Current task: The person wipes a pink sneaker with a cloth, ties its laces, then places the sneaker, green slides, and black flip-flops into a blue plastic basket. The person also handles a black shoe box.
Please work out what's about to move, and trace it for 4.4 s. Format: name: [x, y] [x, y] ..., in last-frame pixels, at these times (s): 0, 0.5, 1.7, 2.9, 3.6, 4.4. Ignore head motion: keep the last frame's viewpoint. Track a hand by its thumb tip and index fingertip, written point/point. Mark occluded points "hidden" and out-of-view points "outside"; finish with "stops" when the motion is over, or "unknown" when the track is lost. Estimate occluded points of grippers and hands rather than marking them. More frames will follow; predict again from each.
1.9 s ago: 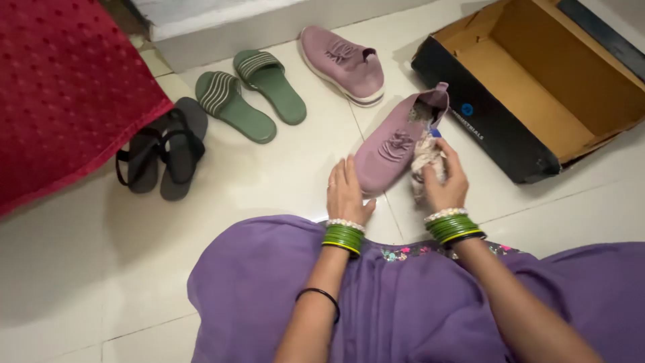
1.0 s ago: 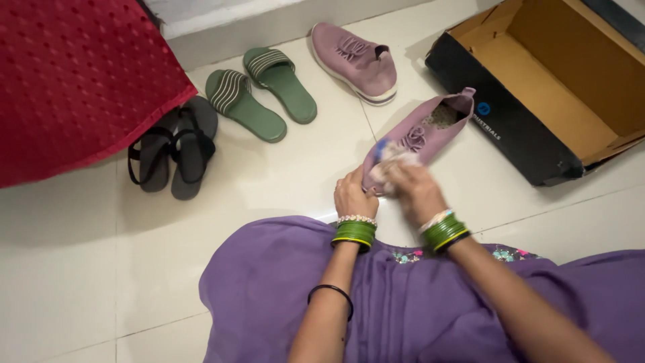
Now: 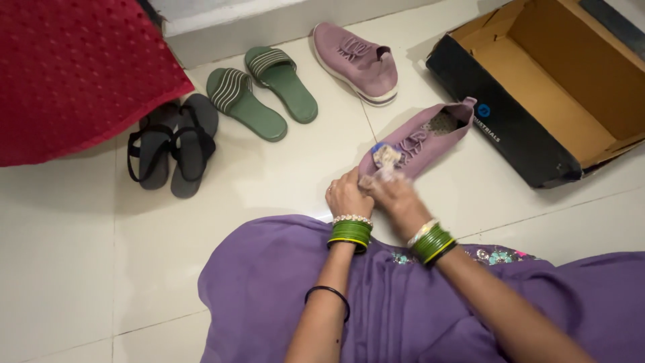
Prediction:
pink lace-up sneaker: [417, 143] [413, 154] [423, 155] [415, 154] [414, 153] [408, 136]
beige cloth with blue trim: [385, 165] [438, 139] [432, 135] [428, 135] [418, 138] [378, 153]
left hand: [362, 194]/[357, 169] [392, 190]/[384, 163] [377, 183]/[379, 161] [361, 156]/[351, 146] [363, 157]/[343, 151] [358, 152]/[341, 149]
right hand: [393, 199]/[377, 178] [450, 158]/[453, 142] [440, 168]/[422, 145] [435, 168]/[418, 141] [426, 172]/[409, 143] [396, 186]/[376, 164]

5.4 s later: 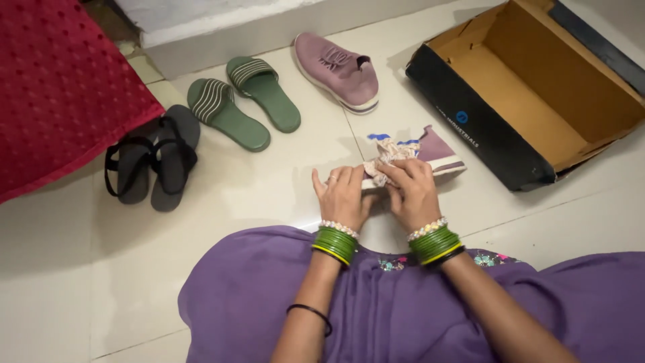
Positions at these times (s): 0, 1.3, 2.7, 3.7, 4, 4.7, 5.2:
pink lace-up sneaker: [405, 161] [374, 169] [344, 172] [387, 179] [388, 185] [385, 190] [389, 193]
beige cloth with blue trim: [393, 156] [443, 160] [402, 181] [415, 167] [408, 174] [403, 168] [423, 165]
left hand: [369, 197]/[363, 170] [367, 194]/[363, 163] [379, 188]/[390, 185] [367, 190]/[354, 187] [358, 195]/[358, 164] [350, 190]/[347, 178] [366, 180]/[367, 184]
right hand: [395, 187]/[381, 168] [447, 160]/[439, 149] [405, 190]/[398, 175] [400, 193]/[398, 185] [400, 184]/[403, 172] [417, 189]/[395, 179] [437, 156]/[430, 152]

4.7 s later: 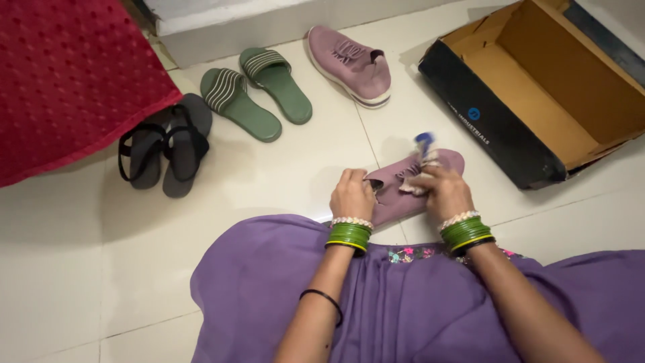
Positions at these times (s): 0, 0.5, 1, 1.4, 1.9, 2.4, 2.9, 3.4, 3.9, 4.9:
pink lace-up sneaker: [402, 187] [406, 190] [392, 170] [391, 175] [395, 181] [391, 167] [384, 164] [375, 162] [380, 178] [384, 185]
beige cloth with blue trim: [421, 166] [444, 164] [423, 161] [407, 158] [410, 167] [432, 168] [392, 183] [445, 166] [437, 174] [372, 180]
left hand: [367, 184]/[365, 172] [384, 176]/[384, 180] [385, 170]/[384, 165] [393, 177]/[392, 170] [391, 184]/[386, 177] [387, 176]/[379, 167] [379, 197]/[380, 190] [360, 181]/[349, 156] [361, 199]/[364, 166] [385, 214]/[366, 169]
right hand: [434, 189]/[412, 177] [459, 157]/[452, 152] [438, 158]/[430, 150] [407, 185]/[395, 156] [426, 188]/[413, 165] [427, 160]/[429, 156] [396, 201]/[388, 179] [446, 158]/[447, 157] [436, 172]/[461, 152] [387, 200]/[376, 180]

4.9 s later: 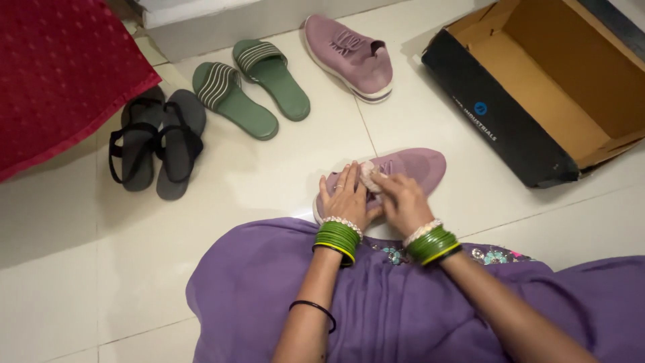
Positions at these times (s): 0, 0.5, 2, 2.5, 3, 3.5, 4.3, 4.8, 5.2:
pink lace-up sneaker: [384, 180] [383, 184] [377, 171] [379, 152] [379, 146] [403, 164] [409, 156] [412, 160] [417, 160]
beige cloth with blue trim: [371, 176] [395, 166] [432, 157] [449, 143] [394, 156] [372, 182] [373, 169] [384, 175] [377, 168]
left hand: [385, 211]/[364, 165] [384, 212]/[364, 166] [360, 218]/[357, 155] [367, 192]/[357, 177] [366, 180]/[344, 154] [378, 201]/[369, 186] [351, 169]/[359, 153] [348, 166]/[360, 154] [356, 170]/[367, 162]
right hand: [387, 196]/[375, 176] [405, 176]/[394, 152] [442, 172]/[434, 157] [459, 145]/[462, 132] [406, 163]/[406, 145] [380, 204]/[365, 187] [392, 191]/[379, 169] [389, 192]/[384, 172] [382, 185]/[379, 163]

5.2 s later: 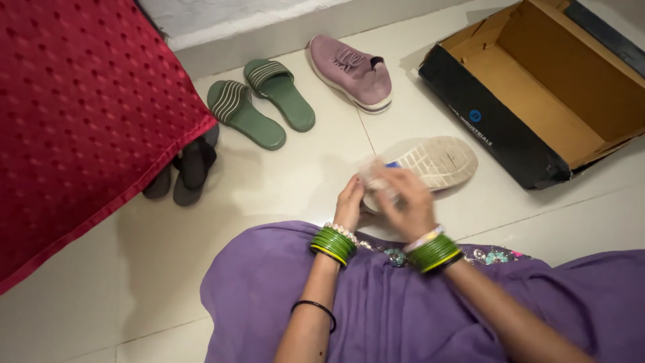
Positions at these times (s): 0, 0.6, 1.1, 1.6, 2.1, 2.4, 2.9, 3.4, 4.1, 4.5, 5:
pink lace-up sneaker: [417, 169] [377, 196] [376, 197] [372, 188] [370, 184] [381, 190] [399, 190] [398, 187] [388, 189] stops
beige cloth with blue trim: [377, 177] [409, 172] [432, 170] [423, 169] [435, 171] [432, 158] [436, 152] [422, 164] [385, 173] [388, 170] [380, 184]
left hand: [359, 181]/[370, 173] [371, 200]/[342, 175] [384, 226]/[354, 179] [385, 214]/[346, 175] [360, 240]/[342, 170] [356, 222]/[354, 179] [375, 205]/[363, 181] [383, 210]/[373, 172] [392, 215]/[363, 173] [397, 222]/[358, 171] [398, 223]/[358, 171]
right hand: [383, 194]/[379, 173] [417, 188]/[408, 170] [437, 183]/[433, 162] [422, 187]/[419, 166] [440, 178]/[443, 160] [435, 178]/[431, 155] [443, 177]/[430, 155] [426, 180]/[414, 168] [396, 195]/[376, 181] [400, 187]/[386, 175] [394, 208]/[384, 193]

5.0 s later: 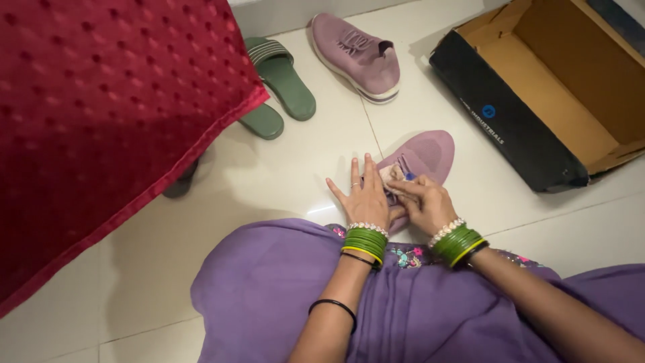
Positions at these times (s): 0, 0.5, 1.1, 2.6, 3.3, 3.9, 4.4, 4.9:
beige cloth with blue trim: [396, 176] [410, 189] [470, 168] stops
left hand: [409, 218]/[370, 161] [405, 211]/[364, 168] [391, 196]/[390, 186] [406, 185]/[405, 176] [395, 178]/[392, 179] [394, 182]/[394, 182] [394, 182]/[394, 183] [391, 178]/[389, 179]
right hand: [405, 202]/[395, 185] [424, 199]/[414, 185] [403, 200]/[404, 187] [412, 182]/[409, 178] [407, 189]/[405, 181] stops

